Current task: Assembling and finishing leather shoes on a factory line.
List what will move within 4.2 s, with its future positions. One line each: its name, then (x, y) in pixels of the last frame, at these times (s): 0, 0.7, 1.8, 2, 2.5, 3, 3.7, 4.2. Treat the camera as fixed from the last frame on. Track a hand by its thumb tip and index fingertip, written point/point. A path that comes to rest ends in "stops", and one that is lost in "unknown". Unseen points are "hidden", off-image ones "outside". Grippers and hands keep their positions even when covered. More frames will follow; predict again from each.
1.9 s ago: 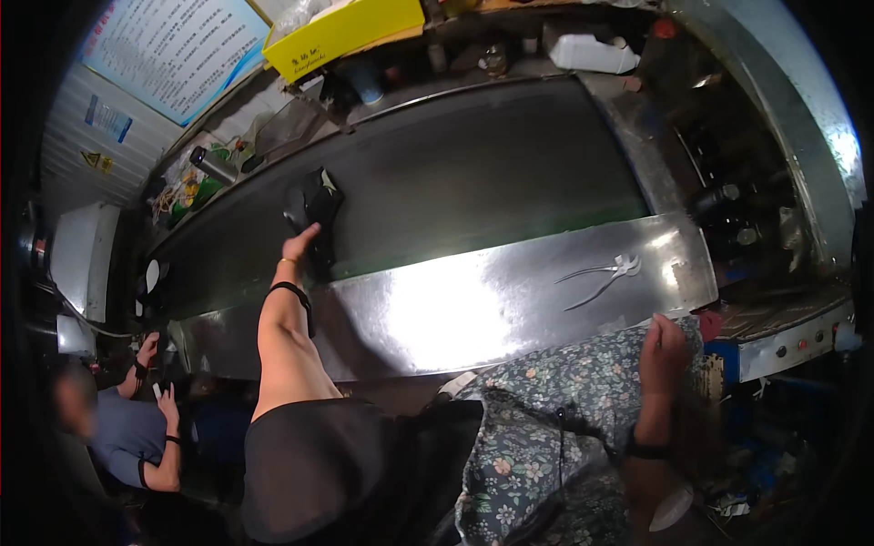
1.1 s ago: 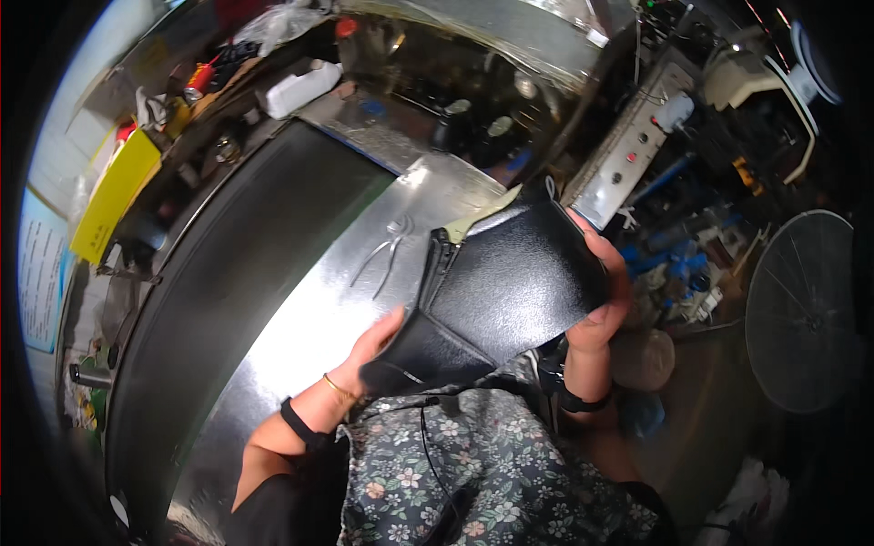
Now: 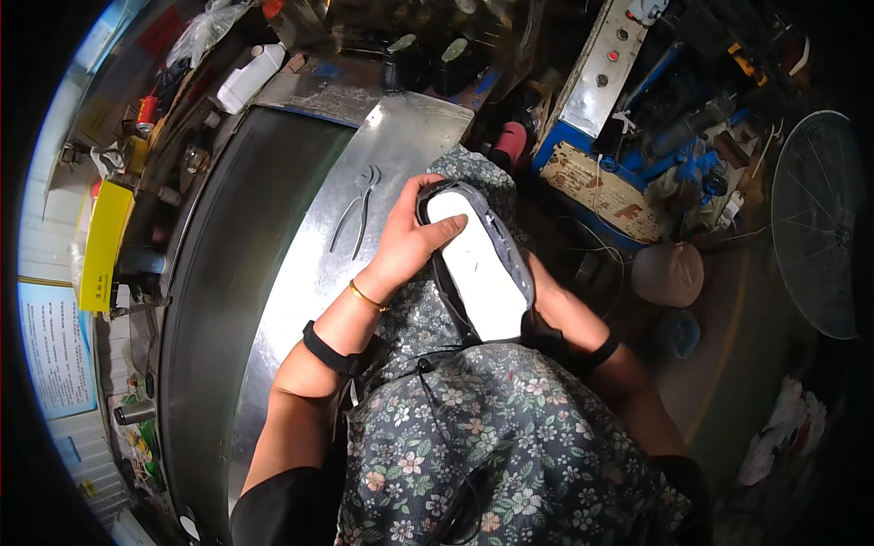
black leather ankle boot: (475, 262) (464, 258) (447, 269) (449, 271) (449, 265) (436, 261) (271, 134) (389, 50)
left hand: (465, 222)/(449, 184) (454, 218)/(440, 178) (400, 230)/(414, 205) (408, 170)/(446, 169) (452, 204)/(462, 178) (408, 213)/(424, 173) (247, 98)/(235, 80) (386, 63)/(370, 40)
right hand: (510, 227)/(482, 238) (512, 247)/(495, 236) (460, 278)/(490, 225) (466, 284)/(488, 227) (460, 189)/(447, 181) (444, 230)/(438, 175) (415, 201)/(411, 196) (416, 210)/(407, 200)

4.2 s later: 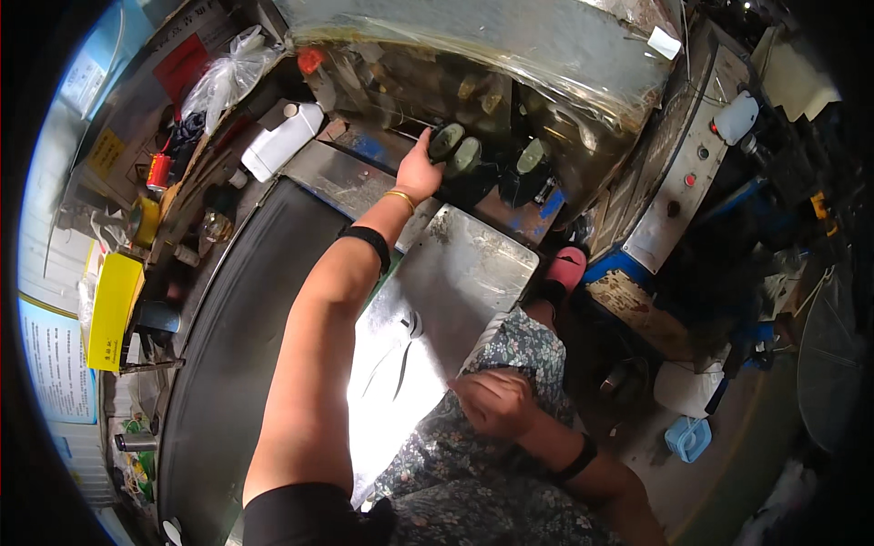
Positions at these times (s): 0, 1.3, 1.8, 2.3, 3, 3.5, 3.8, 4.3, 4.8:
black leather ankle boot: (444, 150) (421, 166) stops
right hand: (462, 395)/(455, 386) (480, 397)/(477, 389) outside/(544, 538) (471, 401)/(465, 393) (448, 411)/(446, 402) (487, 387)/(471, 385) (457, 398)/(455, 392) (459, 388)/(455, 382) (459, 396)/(454, 389)

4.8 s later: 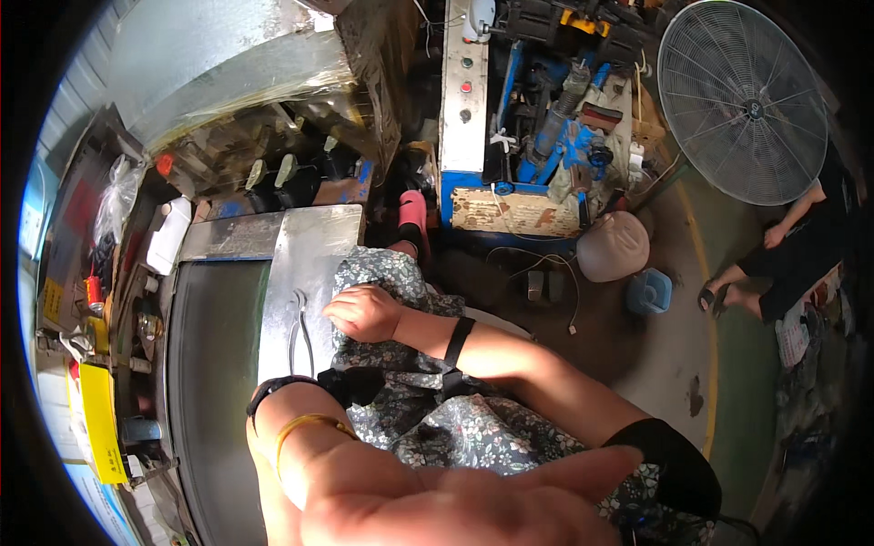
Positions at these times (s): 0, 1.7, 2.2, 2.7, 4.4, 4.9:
left hand: (537, 482)/(512, 509) (435, 327)/(432, 318) (303, 391)/(290, 383) (309, 398)/(282, 393) (251, 507)/(256, 505) (259, 515)/(256, 510)

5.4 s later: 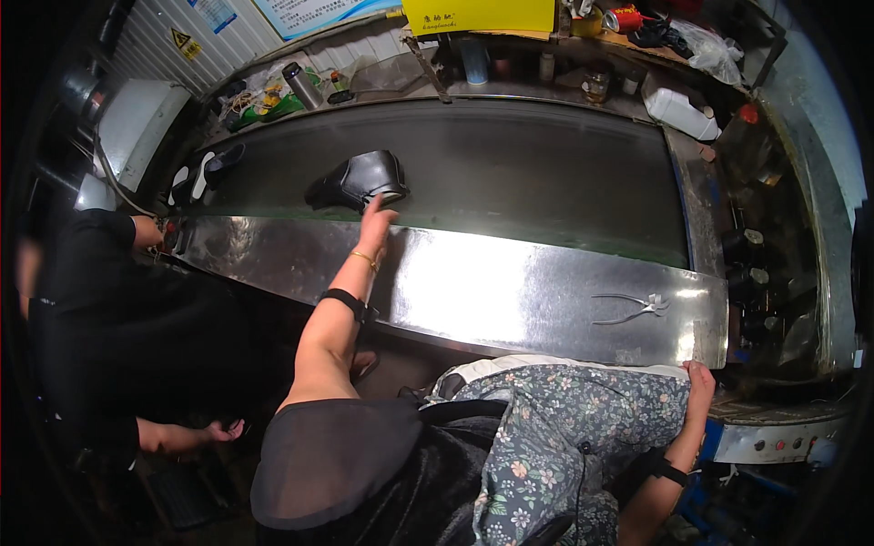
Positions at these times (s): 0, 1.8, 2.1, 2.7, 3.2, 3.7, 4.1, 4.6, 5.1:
black leather ankle boot: (361, 182) (702, 529) (697, 481) (672, 461) (662, 451) (649, 438) (641, 429) (627, 430) (625, 421)
left hand: (386, 213)/(375, 192) (703, 424)/(713, 407) (676, 420)/(704, 392) (661, 423)/(688, 391) (687, 414)/(702, 394) (628, 418)/(646, 392) (653, 396)/(663, 383) (682, 422)/(697, 406) (665, 432)/(697, 398)
right hand: (693, 361)/(684, 364) (681, 444)/(709, 433) (625, 446)/(646, 438) (646, 440)/(647, 437) (639, 449)/(656, 434) (629, 436)/(657, 429) (624, 435)/(655, 435) (695, 423)/(700, 397) (679, 424)/(700, 404)

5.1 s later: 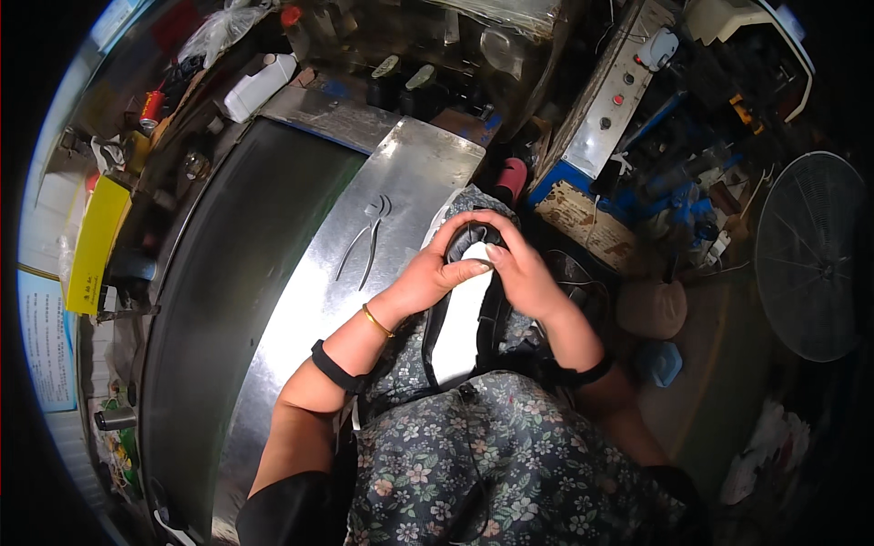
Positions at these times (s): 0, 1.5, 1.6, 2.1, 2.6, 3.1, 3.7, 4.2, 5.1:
black leather ankle boot: (385, 83) (404, 80) (393, 66) (393, 66) (393, 66) (393, 66) (393, 66) (393, 66) hidden
black leather ankle boot: (464, 303) (369, 65) (369, 65) (369, 65) (369, 65) (369, 65) (369, 65) (369, 65) hidden
black leather ankle boot: (421, 94) (421, 94) (421, 94) (423, 71) (416, 76) (416, 76) (416, 76) (416, 76) hidden
small gray scrap: hidden hidden hidden hidden hidden hidden hidden (268, 295) (475, 365)
left hand: (485, 273)/(475, 216) (415, 77)/(400, 60) (439, 109)/(434, 77) (424, 85)/(427, 68) (443, 245)/(444, 222) (455, 305)/(448, 286) (306, 344)/(286, 327) (273, 297)/(267, 298) (468, 377)/(465, 362)
right hand: (486, 251)/(478, 218) (426, 283)/(409, 263) (425, 275)/(408, 251) (421, 265)/(407, 241) (412, 258)/(412, 248) (411, 327)/(396, 283) (430, 287)/(421, 271) (427, 289)/(421, 276) (479, 375)/(489, 351)

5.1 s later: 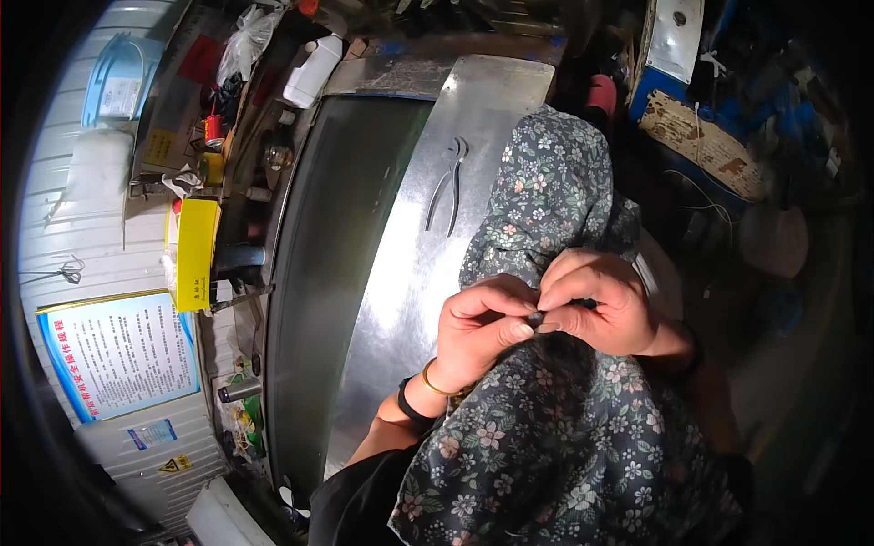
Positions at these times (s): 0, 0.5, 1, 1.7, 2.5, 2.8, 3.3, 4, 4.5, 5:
small gray scrap: (534, 318) (548, 326) (547, 329) (539, 316) (545, 303) (544, 299) (544, 272) (541, 275) (537, 265) (537, 268)
left hand: (528, 331)/(525, 313) (540, 331)/(534, 319) (541, 332)/(535, 325) (519, 311)/(522, 315) (532, 299)/(531, 301) (526, 295)/(526, 301) (539, 286)/(531, 268) (528, 270)/(533, 271) (522, 265)/(530, 265) (526, 266)/(529, 261)
right hand: (538, 330)/(546, 302) (558, 328)/(570, 315) (550, 333)/(563, 317) (547, 310)/(558, 306) (546, 304)/(553, 294) (555, 293)/(556, 293) (554, 270)/(557, 272) (549, 270)/(552, 270) (542, 270)/(547, 260) (544, 275)/(548, 267)

